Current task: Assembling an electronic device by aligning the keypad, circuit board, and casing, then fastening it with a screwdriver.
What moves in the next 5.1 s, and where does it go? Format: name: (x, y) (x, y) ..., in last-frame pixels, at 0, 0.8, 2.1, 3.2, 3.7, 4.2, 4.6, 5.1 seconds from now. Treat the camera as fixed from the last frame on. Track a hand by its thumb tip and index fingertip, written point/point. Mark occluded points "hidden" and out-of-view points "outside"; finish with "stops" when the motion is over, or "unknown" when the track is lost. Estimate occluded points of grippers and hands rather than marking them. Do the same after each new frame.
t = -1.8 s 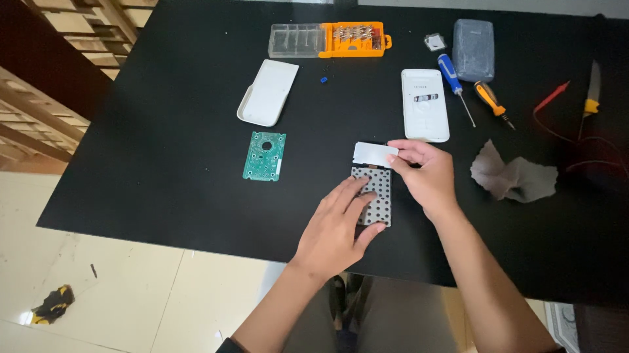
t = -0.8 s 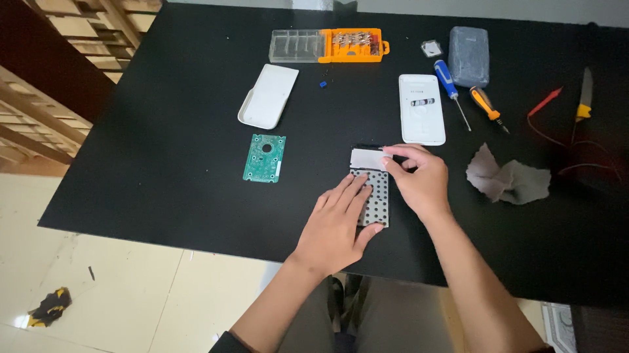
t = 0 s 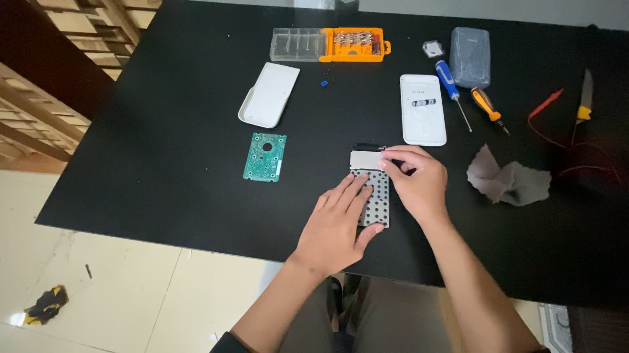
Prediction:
green circuit board: (264, 157) (264, 157) (264, 157) (264, 157) (274, 190) (300, 228) (373, 242) (375, 201)
left hand: (384, 226)/(370, 189) (383, 226)/(369, 189) (382, 226)/(370, 189) (381, 222)/(366, 177) (283, 217)/(273, 191) (274, 257)/(286, 233) (360, 259)/(375, 256) (368, 234)/(360, 201)
right hand: (384, 163)/(383, 152) (388, 163)/(388, 153) (388, 163)/(391, 152) (386, 162)/(390, 152) (403, 178)/(405, 167) (419, 201)/(413, 194) (393, 241)/(401, 207) (390, 194)/(402, 170)

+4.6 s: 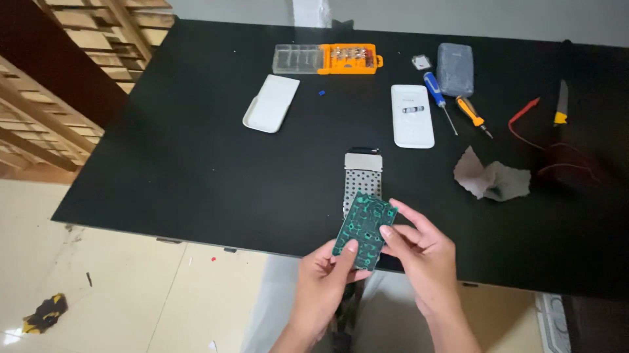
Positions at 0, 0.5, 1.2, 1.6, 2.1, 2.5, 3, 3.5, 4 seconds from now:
green circuit board: (366, 230) (368, 195) stops
left hand: (354, 244)/(368, 243) (361, 224)/(353, 194) (358, 219)/(353, 195) (359, 220)/(353, 200) (359, 219)/(352, 204) (358, 219)/(353, 203) (360, 219)/(353, 204) (364, 222)/(354, 201) (362, 212)/(356, 199)
right hand: (384, 229)/(391, 199) (382, 189)/(393, 168) (376, 187)/(386, 167) (377, 189)/(386, 169) (378, 190)/(386, 174) (377, 192)/(385, 173) (376, 193)/(382, 174) (374, 193)/(383, 173) (373, 193)/(378, 174)

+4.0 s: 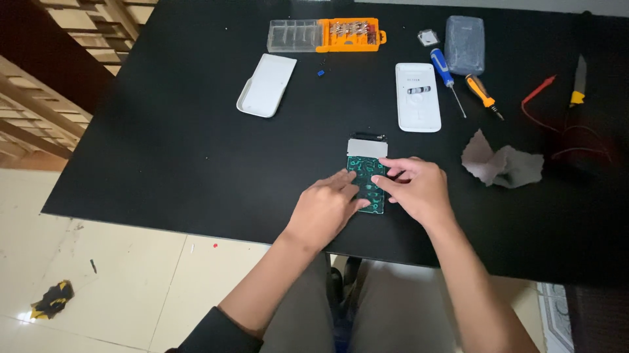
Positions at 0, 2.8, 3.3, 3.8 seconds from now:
right hand: (375, 182)/(380, 161) (399, 187)/(397, 181) stops

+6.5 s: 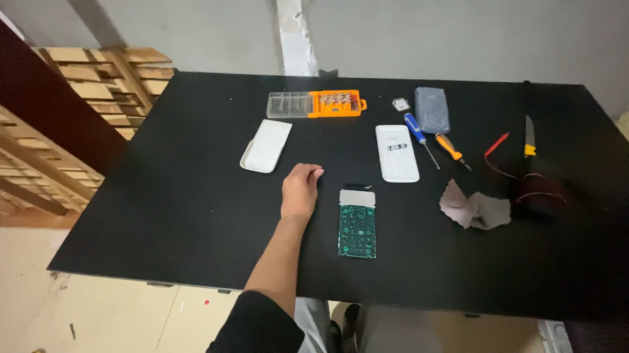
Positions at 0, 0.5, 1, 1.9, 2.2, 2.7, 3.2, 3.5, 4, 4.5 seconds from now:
small black and silver battery: (397, 147) (397, 147) (397, 147) (363, 165) (359, 180) (350, 187) (349, 188) (353, 186) (356, 187) (360, 189)
left hand: (320, 169)/(319, 170) (324, 175)/(321, 173) (320, 176)/(323, 171) (350, 194)/(349, 186) (346, 191)/(344, 186) (343, 190)/(344, 188) (340, 190)/(341, 189) (342, 189)/(344, 187) (345, 188)/(345, 186) (350, 191)/(353, 189)

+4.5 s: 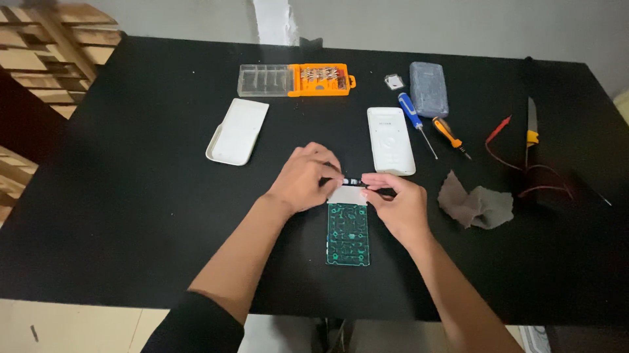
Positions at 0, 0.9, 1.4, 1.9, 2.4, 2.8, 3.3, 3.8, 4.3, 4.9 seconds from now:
green circuit board: (348, 234) (348, 234) (348, 234) (348, 234) (348, 234) (349, 235) (352, 239) (414, 243) (411, 254) (408, 262)
left hand: (340, 183)/(343, 181) (343, 189)/(344, 177) (301, 180)/(304, 156) (304, 172)/(306, 150) (301, 174)/(308, 161) (318, 202)/(323, 189) (304, 218)/(313, 202) (355, 264)/(344, 215) (366, 279)/(355, 218) (365, 277)/(357, 227)
right hand: (367, 194)/(364, 177) (366, 194)/(364, 179) (367, 193)/(365, 179) (368, 199)/(368, 182) (364, 216)/(366, 192) (346, 250)/(351, 208) (346, 240)/(358, 201) (422, 219)/(431, 208) (409, 232)/(411, 216) (371, 245)/(376, 223)

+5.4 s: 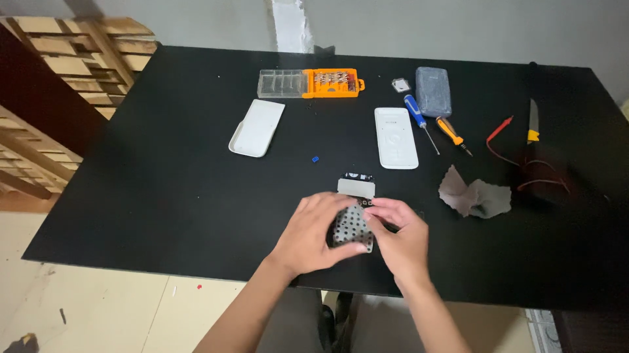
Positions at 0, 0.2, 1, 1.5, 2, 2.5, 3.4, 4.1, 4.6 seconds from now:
gray dotted rubber keypad membrane: (354, 227) (365, 224) (452, 234) (446, 240) stops
small blue key button: (316, 159) (316, 159) (315, 158) (319, 177) (322, 197) (328, 201) hidden hidden hidden
left hand: (367, 252)/(357, 203) (318, 193)/(318, 177) (314, 164)/(313, 147) (320, 190)/(322, 185) (317, 198)/(321, 192) (314, 202)/(323, 194) (349, 229)/(348, 221) (349, 228)/(348, 210) (345, 229)/(348, 212)
right hand: (365, 219)/(371, 200) (393, 220)/(400, 201) (473, 224)/(481, 212) (463, 224)/(465, 216) (459, 226)/(460, 219) (459, 228)/(460, 221) (459, 230)/(461, 221) (458, 229)/(460, 221) (462, 228)/(466, 221)

